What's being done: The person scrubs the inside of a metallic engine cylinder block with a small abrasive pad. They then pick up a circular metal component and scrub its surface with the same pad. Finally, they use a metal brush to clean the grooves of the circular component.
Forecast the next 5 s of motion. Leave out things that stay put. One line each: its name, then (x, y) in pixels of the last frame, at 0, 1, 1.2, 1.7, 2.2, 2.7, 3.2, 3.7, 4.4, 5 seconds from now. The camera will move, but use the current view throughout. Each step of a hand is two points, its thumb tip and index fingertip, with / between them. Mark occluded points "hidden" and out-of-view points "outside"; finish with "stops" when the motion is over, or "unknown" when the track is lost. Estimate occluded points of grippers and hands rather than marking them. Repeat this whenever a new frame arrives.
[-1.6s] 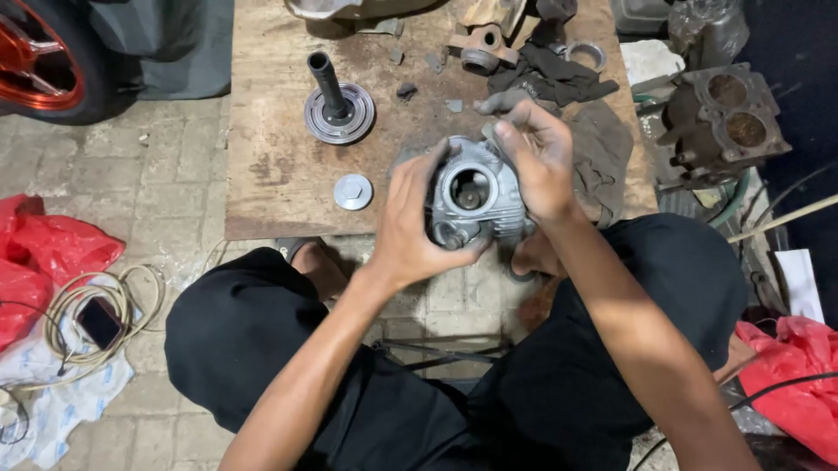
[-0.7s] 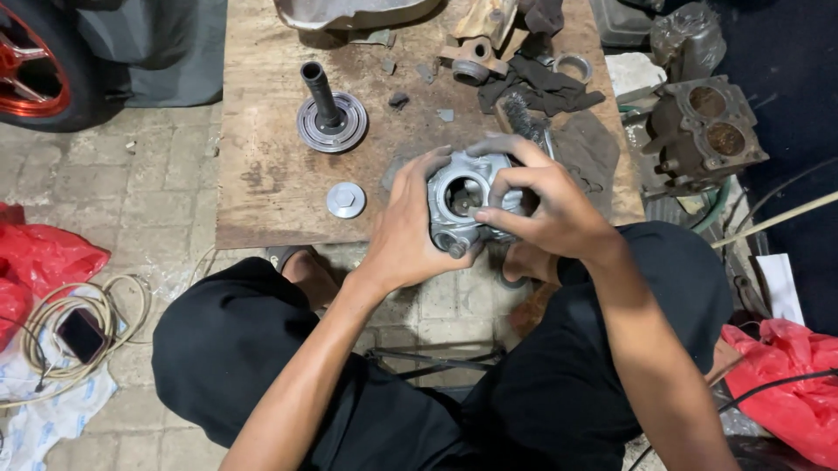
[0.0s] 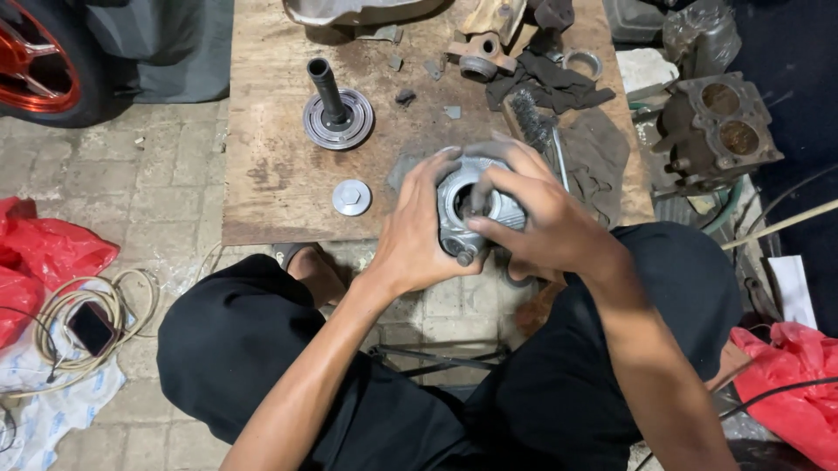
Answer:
right hand: (468, 224)/(482, 208) (447, 202)/(463, 193) (460, 216)/(474, 198) (463, 218)/(481, 208) (463, 215)/(474, 201) (470, 207)/(476, 202) (452, 197)/(463, 194) (449, 194)/(461, 187) (486, 212)/(496, 213) (450, 210)/(471, 206)

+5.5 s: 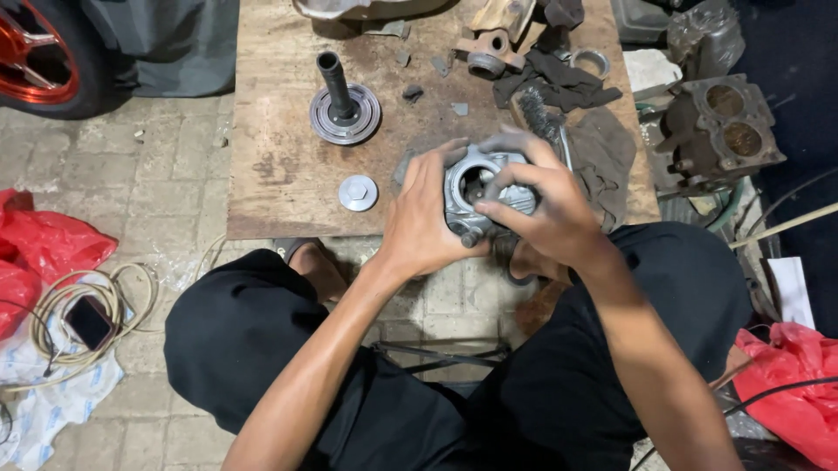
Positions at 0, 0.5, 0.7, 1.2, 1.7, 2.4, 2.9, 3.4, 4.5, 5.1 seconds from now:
small grey abrasive pad: (474, 191) (483, 192) (485, 191) (490, 186) (490, 194) (482, 191) (476, 189) (475, 195) hidden (486, 178)
right hand: (475, 208)/(491, 201) (473, 209)/(493, 198) (463, 202)/(480, 195) (495, 184)/(511, 185) (487, 207)/(501, 203) (477, 208)/(491, 205) (471, 208)/(479, 195) (470, 204)/(478, 200) (483, 223)/(491, 212) (499, 221)/(505, 209)

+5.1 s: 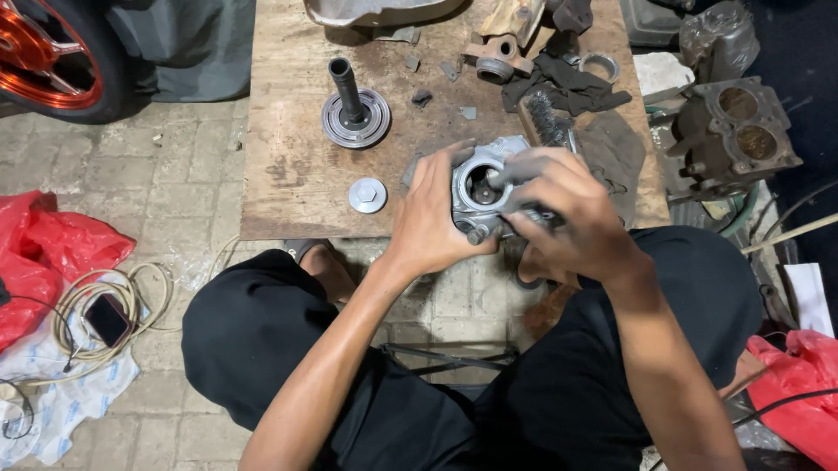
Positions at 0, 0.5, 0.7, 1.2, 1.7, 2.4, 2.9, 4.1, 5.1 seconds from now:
left hand: (494, 239)/(466, 148) (504, 231)/(472, 154) (500, 231)/(473, 154) (500, 231)/(475, 156) (502, 232)/(479, 158) (498, 232)/(477, 157) (500, 230)/(475, 153) (505, 229)/(476, 151) (507, 233)/(483, 153)
right hand: (508, 221)/(513, 209) (494, 198)/(492, 197) (501, 204)/(503, 191) (498, 210)/(498, 194) (482, 204)/(486, 193) (479, 197)/(484, 187) (472, 196)/(478, 182) (471, 190)/(481, 182) (466, 193)/(478, 185)

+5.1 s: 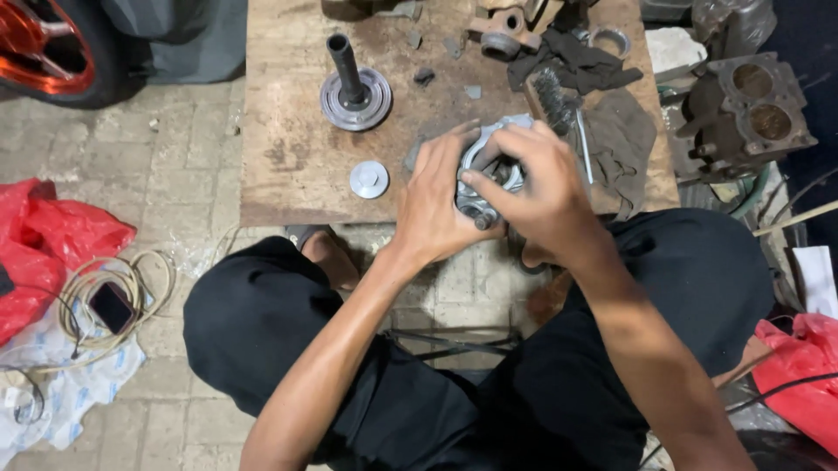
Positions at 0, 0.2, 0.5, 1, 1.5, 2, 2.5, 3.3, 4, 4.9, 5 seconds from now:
right hand: (463, 177)/(476, 169) (483, 193)/(493, 179) (483, 188)/(496, 181) (479, 191)/(489, 183) (479, 192)/(488, 191) (497, 202)/(506, 201) (472, 192)/(490, 194) (469, 182)/(485, 182) (477, 194)/(493, 196) (478, 187)/(499, 193) (470, 183)/(492, 187)

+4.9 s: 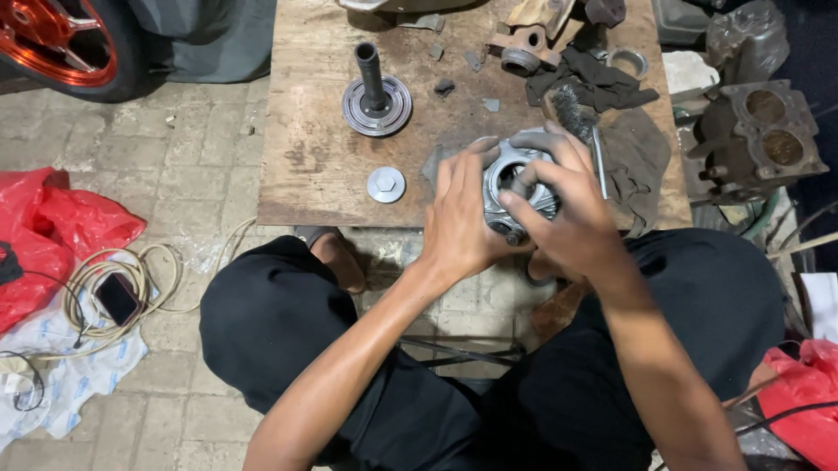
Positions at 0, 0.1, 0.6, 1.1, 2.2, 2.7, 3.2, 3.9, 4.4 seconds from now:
right hand: (498, 193)/(518, 199) (490, 188)/(512, 193) (492, 182)/(512, 185) (487, 188)/(509, 188) (493, 185)/(513, 182) (502, 202)/(521, 197) (500, 206)/(520, 200) (503, 210)/(525, 198) (491, 186)/(513, 183)

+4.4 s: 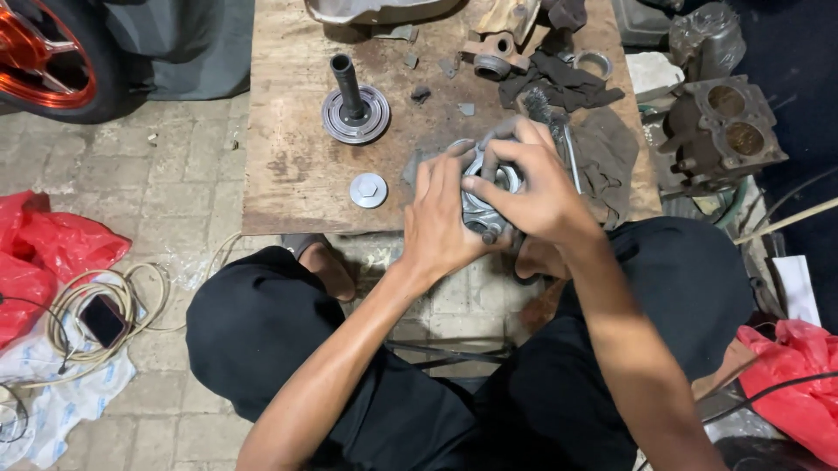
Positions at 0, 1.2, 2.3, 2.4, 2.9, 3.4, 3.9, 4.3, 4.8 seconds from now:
silver finned engine cylinder block: (494, 191) (491, 195) (492, 173) (490, 164) (484, 154) stops
small grey abrasive pad: hidden hidden (568, 136) (567, 141) (564, 142) (562, 144) (571, 141) (581, 142) (610, 149)
round silver cap with hex head: (368, 190) (368, 190) (368, 190) (368, 190) (368, 190) (368, 190) (375, 185) (394, 168) (445, 255)
left hand: (514, 228)/(476, 160) (516, 231)/(476, 164) (501, 209)/(468, 136) (495, 199)/(463, 129) (489, 179)/(458, 123) (484, 186)/(454, 106) (394, 208)/(360, 155) (406, 195)/(385, 148) (475, 275)/(438, 218)
right hand: (470, 190)/(490, 187) (477, 186)/(498, 192) (573, 137)/(583, 127) (559, 144)/(566, 125) (565, 138)/(564, 141) (564, 141)/(565, 149) (570, 134)/(572, 139) (581, 134)/(581, 141) (615, 143)/(604, 145)

